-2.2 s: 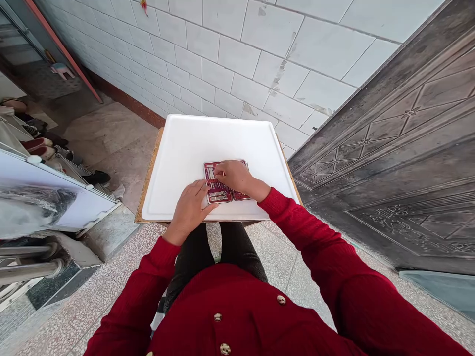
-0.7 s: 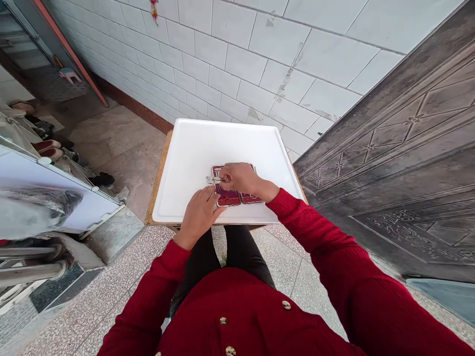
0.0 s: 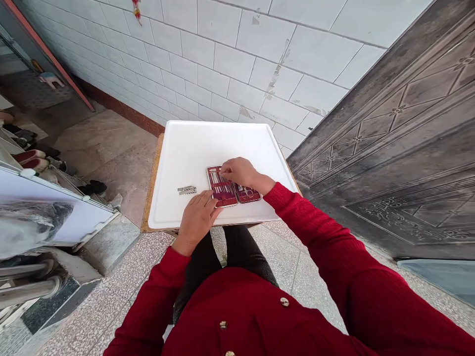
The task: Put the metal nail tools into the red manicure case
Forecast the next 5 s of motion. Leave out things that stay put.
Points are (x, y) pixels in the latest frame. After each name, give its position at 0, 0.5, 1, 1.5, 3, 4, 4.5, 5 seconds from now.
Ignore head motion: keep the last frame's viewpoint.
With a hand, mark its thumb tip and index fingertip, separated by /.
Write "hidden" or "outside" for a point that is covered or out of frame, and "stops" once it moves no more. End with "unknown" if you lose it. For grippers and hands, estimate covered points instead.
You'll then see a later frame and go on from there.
slim metal cuticle pusher: hidden hidden hidden hidden hidden (201, 161) (193, 168) (193, 175)
right hand: (223, 174)/(220, 176) (213, 175)/(217, 172) unknown

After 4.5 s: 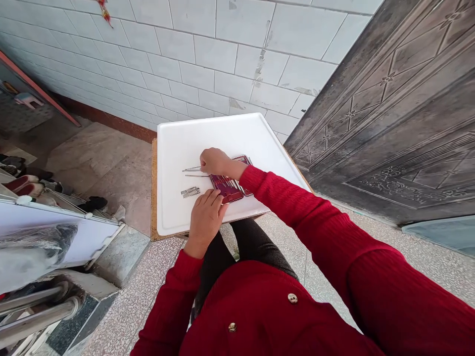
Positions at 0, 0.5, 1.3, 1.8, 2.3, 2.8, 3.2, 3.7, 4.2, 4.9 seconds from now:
slim metal cuticle pusher: (193, 169) (194, 179) stops
slim pointed metal nail tool: hidden hidden (210, 168) (189, 171) (194, 170) stops
right hand: (205, 169)/(203, 170) (222, 177)/(215, 174) (209, 165)/(210, 169) (196, 170)/(195, 171) (219, 173)/(217, 169) (219, 176)/(217, 174) (215, 175)/(217, 178) (199, 168)/(200, 169) (216, 164)/(216, 166) (225, 170)/(225, 168)

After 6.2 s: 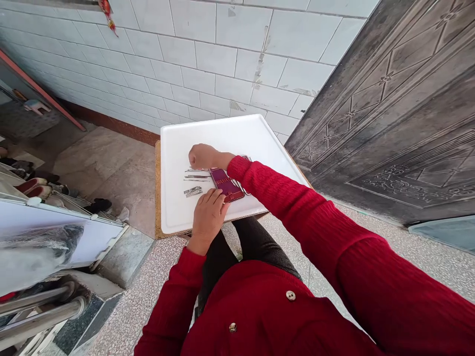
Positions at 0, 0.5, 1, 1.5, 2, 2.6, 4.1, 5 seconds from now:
flat metal nail file: hidden hidden hidden hidden (221, 165) (190, 173) (195, 176) (195, 176)
right hand: (197, 167)/(197, 171) (226, 168)/(228, 167) unknown

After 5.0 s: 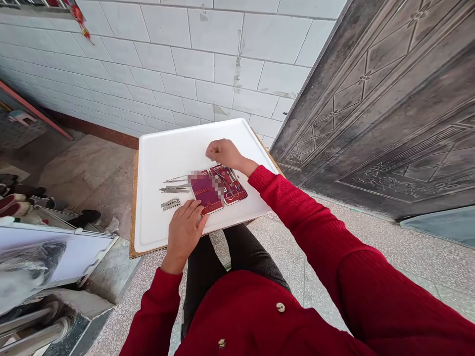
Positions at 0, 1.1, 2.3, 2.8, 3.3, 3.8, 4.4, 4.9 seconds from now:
metal cuticle nipper: hidden hidden hidden hidden hidden (232, 170) (239, 159) (233, 158)
left hand: (207, 214)/(205, 208) (201, 165)/(202, 169) (205, 169)/(207, 175) stops
right hand: (209, 156)/(209, 159) (227, 163)/(228, 164) (223, 168)/(224, 169) (235, 155)/(236, 158) (223, 164)/(233, 166) (228, 161)/(232, 165) (245, 149)/(246, 154) (220, 175)/(231, 178)

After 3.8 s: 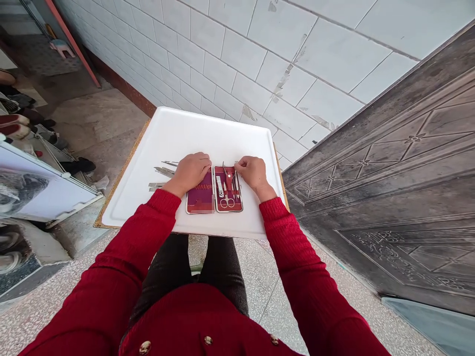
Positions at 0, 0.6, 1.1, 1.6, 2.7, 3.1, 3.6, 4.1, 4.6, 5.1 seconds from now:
metal cuticle nipper: (237, 176) (249, 168) (242, 164) stops
right hand: (237, 165)/(239, 171) (259, 160)/(258, 165) (222, 176)/(232, 184) (225, 203)/(235, 206) (235, 178)/(242, 186) (238, 178)/(238, 183) (237, 175)/(238, 180) (237, 174)/(237, 175) (235, 182)/(235, 186) unknown

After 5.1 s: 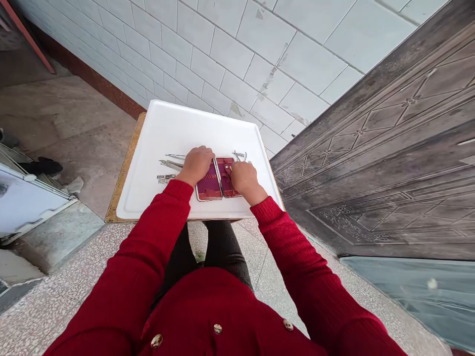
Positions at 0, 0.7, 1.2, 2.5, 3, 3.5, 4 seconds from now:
small metal scissors: (232, 182) (232, 177) (232, 169) hidden hidden hidden hidden

